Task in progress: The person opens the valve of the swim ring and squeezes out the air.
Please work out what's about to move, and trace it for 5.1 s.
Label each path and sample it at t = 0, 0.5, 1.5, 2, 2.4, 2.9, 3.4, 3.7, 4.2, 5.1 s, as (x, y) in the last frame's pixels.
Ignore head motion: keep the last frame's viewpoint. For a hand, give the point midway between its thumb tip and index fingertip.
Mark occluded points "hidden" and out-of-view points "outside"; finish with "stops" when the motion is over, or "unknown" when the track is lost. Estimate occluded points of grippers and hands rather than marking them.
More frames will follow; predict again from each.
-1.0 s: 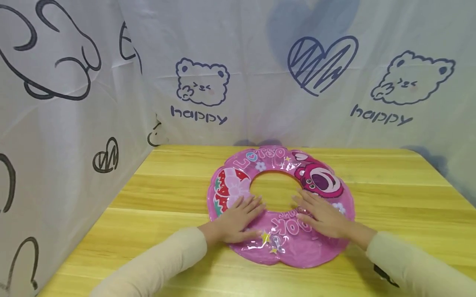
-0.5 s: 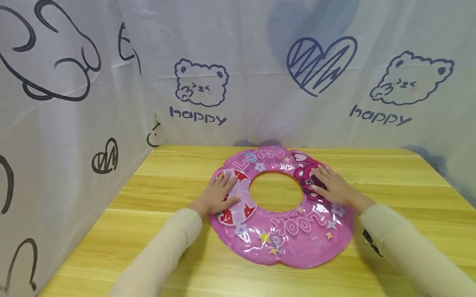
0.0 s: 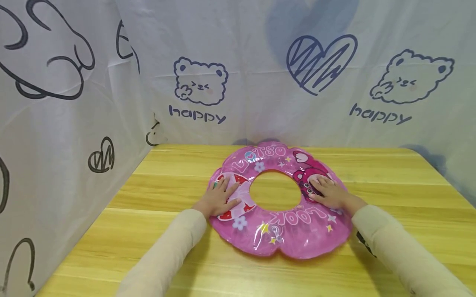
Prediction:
left hand: (237, 189) (244, 201) (250, 216) unknown
right hand: (304, 185) (304, 185) (302, 198) (298, 212) (297, 216) (281, 220) (276, 225) (275, 227) (291, 195) (275, 230)

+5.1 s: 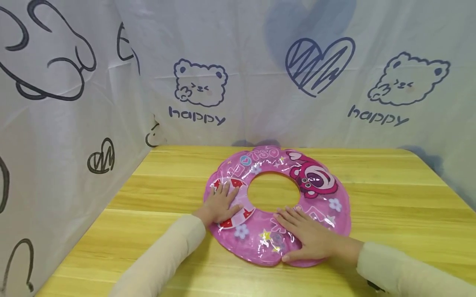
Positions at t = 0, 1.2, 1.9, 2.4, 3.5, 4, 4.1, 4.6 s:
left hand: (238, 194) (237, 205) (232, 178) (234, 184) (252, 218) (277, 236) (279, 240) (280, 245)
right hand: (275, 231) (288, 224) stops

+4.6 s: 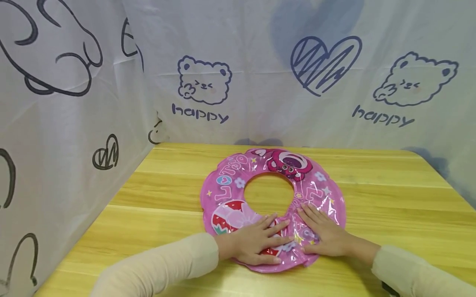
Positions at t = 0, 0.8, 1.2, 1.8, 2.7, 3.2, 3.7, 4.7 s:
pink inflatable swim ring: (272, 209) (274, 209) (276, 206) (280, 203) (277, 202) stops
left hand: (283, 244) (261, 231) (245, 217) unknown
right hand: (294, 224) (296, 224) (298, 230) (298, 235) (292, 212) (304, 168) (301, 180) (291, 205)

